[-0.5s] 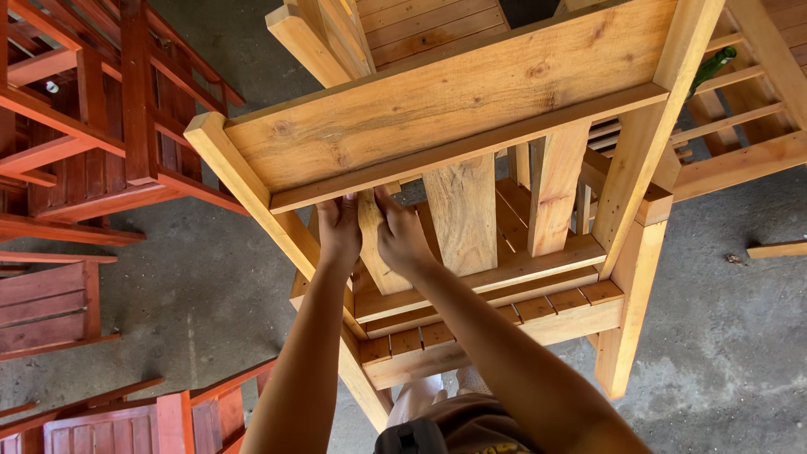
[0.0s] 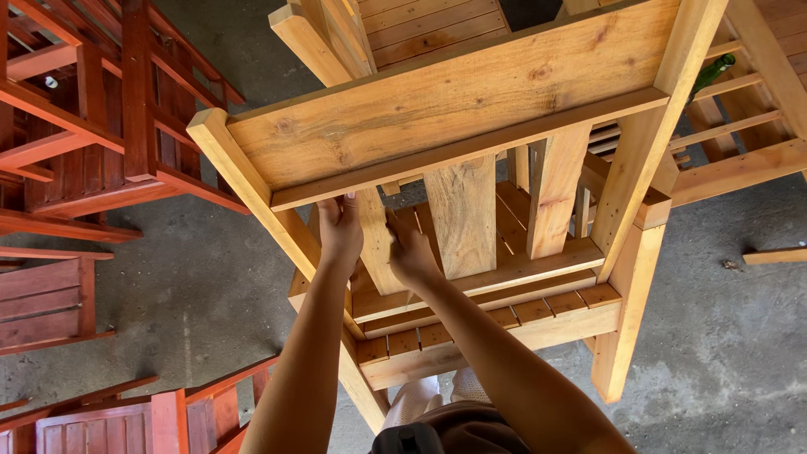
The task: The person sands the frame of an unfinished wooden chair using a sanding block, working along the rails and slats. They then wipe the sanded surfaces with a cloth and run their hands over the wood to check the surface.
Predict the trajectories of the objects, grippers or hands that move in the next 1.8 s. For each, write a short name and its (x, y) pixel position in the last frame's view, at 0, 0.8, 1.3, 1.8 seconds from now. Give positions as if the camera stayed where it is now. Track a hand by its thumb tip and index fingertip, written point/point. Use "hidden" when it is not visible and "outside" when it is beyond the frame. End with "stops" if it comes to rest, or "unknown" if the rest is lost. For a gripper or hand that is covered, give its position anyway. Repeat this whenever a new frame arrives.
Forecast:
small piece of sandpaper: (392, 232) (400, 245) (387, 206) (386, 218)
right hand: (393, 220)/(380, 182) (401, 237)/(386, 213) (386, 213)/(384, 200) (387, 219)/(387, 192)

